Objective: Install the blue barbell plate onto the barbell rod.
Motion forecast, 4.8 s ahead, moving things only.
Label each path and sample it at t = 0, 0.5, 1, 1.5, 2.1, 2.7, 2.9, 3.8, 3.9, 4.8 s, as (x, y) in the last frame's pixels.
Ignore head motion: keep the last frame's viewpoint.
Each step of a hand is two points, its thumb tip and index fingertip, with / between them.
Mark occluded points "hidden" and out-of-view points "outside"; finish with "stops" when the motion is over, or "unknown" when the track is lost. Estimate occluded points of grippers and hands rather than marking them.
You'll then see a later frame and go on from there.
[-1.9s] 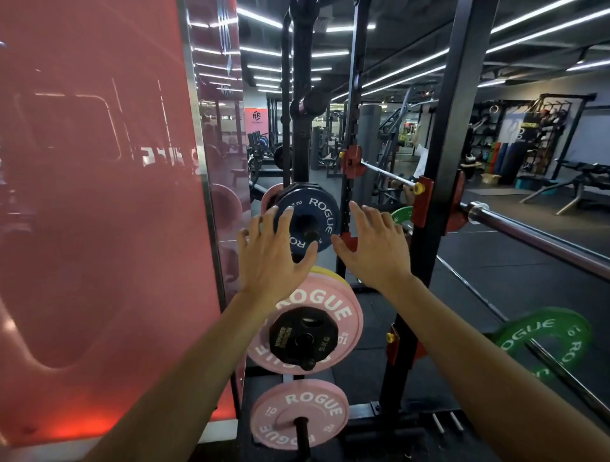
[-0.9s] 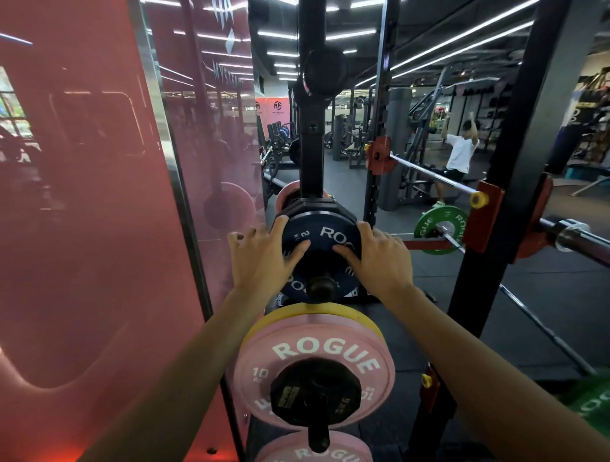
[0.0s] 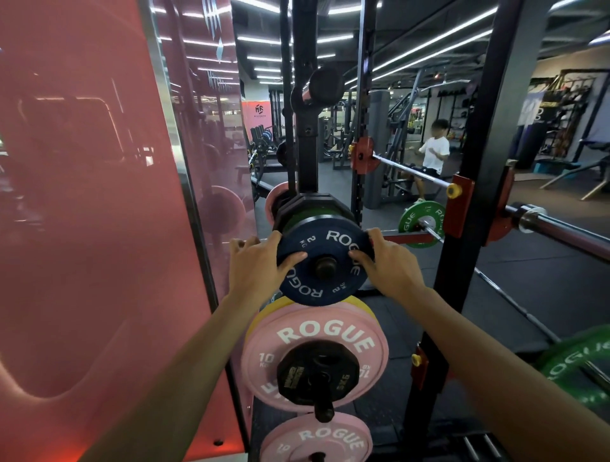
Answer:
blue Rogue barbell plate: (322, 261) (400, 317) outside outside outside outside outside (580, 239) (566, 233) (532, 223)
left hand: (305, 252)/(277, 247) (375, 299)/(338, 281) outside outside outside outside outside (584, 230)/(550, 215) (568, 224)/(537, 211) (567, 214)/(537, 200)
right hand: (353, 249)/(368, 239) (446, 309)/(468, 295) outside outside outside outside outside outside (599, 222)/(602, 214) (606, 212)/(606, 201)

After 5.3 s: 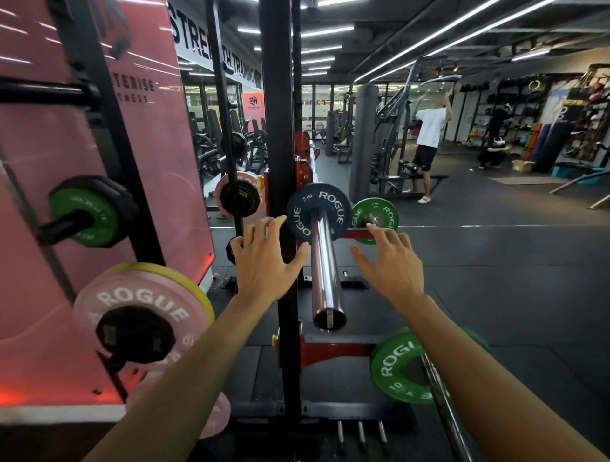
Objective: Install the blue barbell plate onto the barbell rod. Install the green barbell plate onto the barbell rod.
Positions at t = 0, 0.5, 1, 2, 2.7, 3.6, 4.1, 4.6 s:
small green Rogue barbell plate: (83, 217) (83, 217) (83, 217) (83, 217) (83, 217) (89, 216) (79, 222) (62, 231)
left hand: (303, 243)/(282, 219) (276, 303)/(249, 262) outside outside (23, 217)/(16, 203) (54, 213)/(52, 201) (43, 216)/(42, 206) (27, 227)/(22, 221)
right hand: (356, 246)/(371, 227) (353, 299)/(378, 263) outside outside (68, 218)/(93, 201) (81, 210)/(103, 199) (71, 208)/(93, 205) (50, 217)/(72, 213)

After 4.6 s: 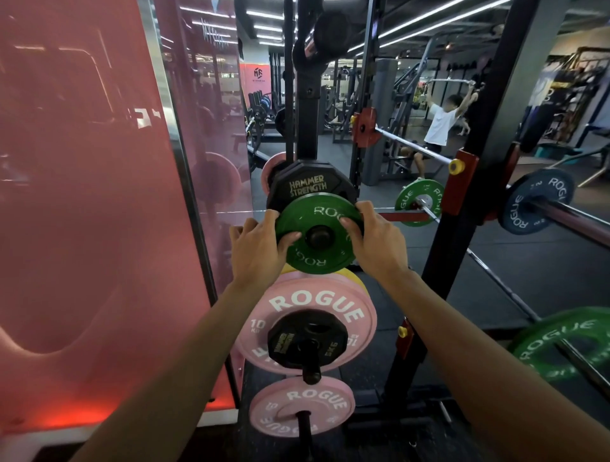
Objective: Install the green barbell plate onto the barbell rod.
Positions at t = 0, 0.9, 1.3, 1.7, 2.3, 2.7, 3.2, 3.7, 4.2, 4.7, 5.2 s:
small green Rogue barbell plate: (319, 233) outside outside outside outside outside outside outside (565, 235) (524, 215) (516, 210)
left hand: (297, 231)/(277, 223) outside outside outside outside outside outside outside (609, 228)/(558, 206) (552, 208)/(510, 194) (543, 203)/(505, 190)
right hand: (345, 218)/(356, 211) outside outside outside outside outside outside outside outside (577, 203)/(580, 189) (569, 197)/(579, 185)

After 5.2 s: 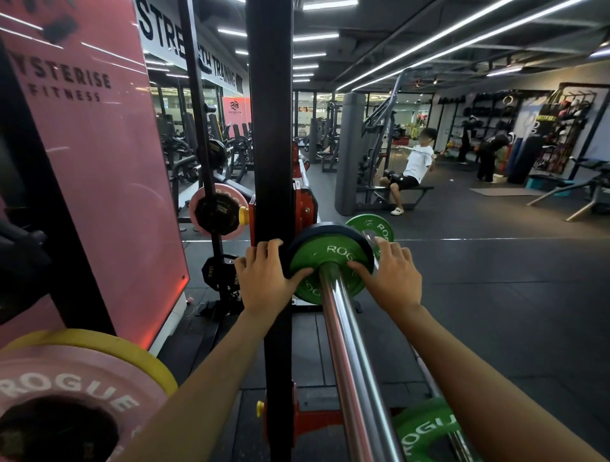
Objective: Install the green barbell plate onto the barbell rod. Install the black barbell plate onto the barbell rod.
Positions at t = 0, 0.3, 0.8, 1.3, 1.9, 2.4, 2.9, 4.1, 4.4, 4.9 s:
black Hammer Strength 2.5 kg plate: (14, 267) (14, 267) (14, 267) (14, 267) (14, 267) (14, 267) (14, 267) (14, 267) (1, 269) (4, 272)
left hand: (313, 268)/(277, 248) (309, 279)/(276, 262) (316, 370)/(279, 336) outside unknown
right hand: (350, 261)/(378, 242) (364, 277)/(384, 254) (419, 361)/(433, 319) outside unknown

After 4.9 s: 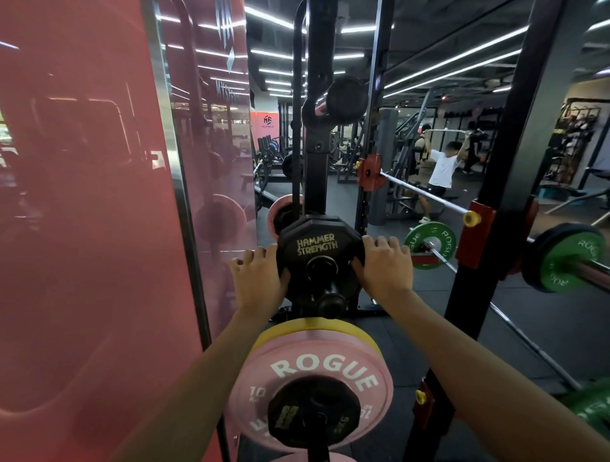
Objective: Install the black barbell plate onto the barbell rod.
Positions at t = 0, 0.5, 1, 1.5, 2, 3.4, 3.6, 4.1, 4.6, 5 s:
black Hammer Strength 2.5 kg plate: (321, 266) (330, 304) (447, 403) outside outside outside outside outside outside outside
left hand: (284, 267)/(273, 250) (283, 308)/(273, 288) (395, 417)/(370, 373) outside outside outside outside outside outside outside
right hand: (354, 256)/(368, 244) (376, 289)/(389, 282) (547, 407)/(559, 373) outside outside outside outside outside outside outside

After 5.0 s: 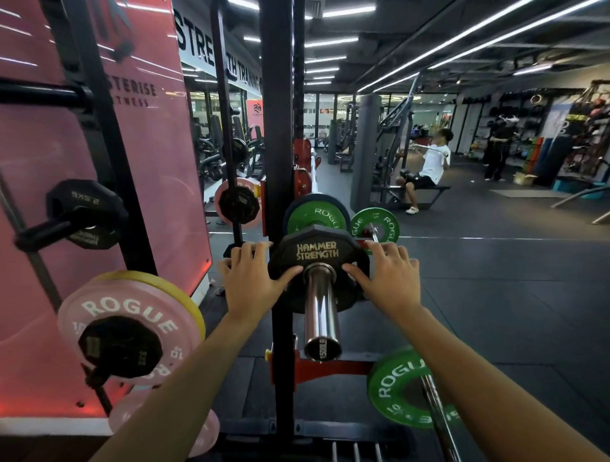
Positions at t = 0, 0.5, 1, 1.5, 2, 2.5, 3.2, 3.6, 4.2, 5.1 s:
black Hammer Strength 2.5 kg plate: (319, 270) (317, 234) (317, 230) (315, 230) (315, 230) (315, 230) (315, 230) (315, 230) (315, 230) hidden
left hand: (299, 264)/(269, 247) (301, 229)/(277, 216) (302, 223)/(280, 207) (298, 239)/(278, 223) (284, 307)/(262, 282) (210, 385)/(189, 336) outside unknown
right hand: (347, 262)/(368, 244) (338, 226)/(356, 215) (336, 221)/(356, 213) (350, 237)/(366, 224) (362, 305)/(382, 277) (323, 386)/(361, 333) outside outside outside (11, 261)/(44, 237)

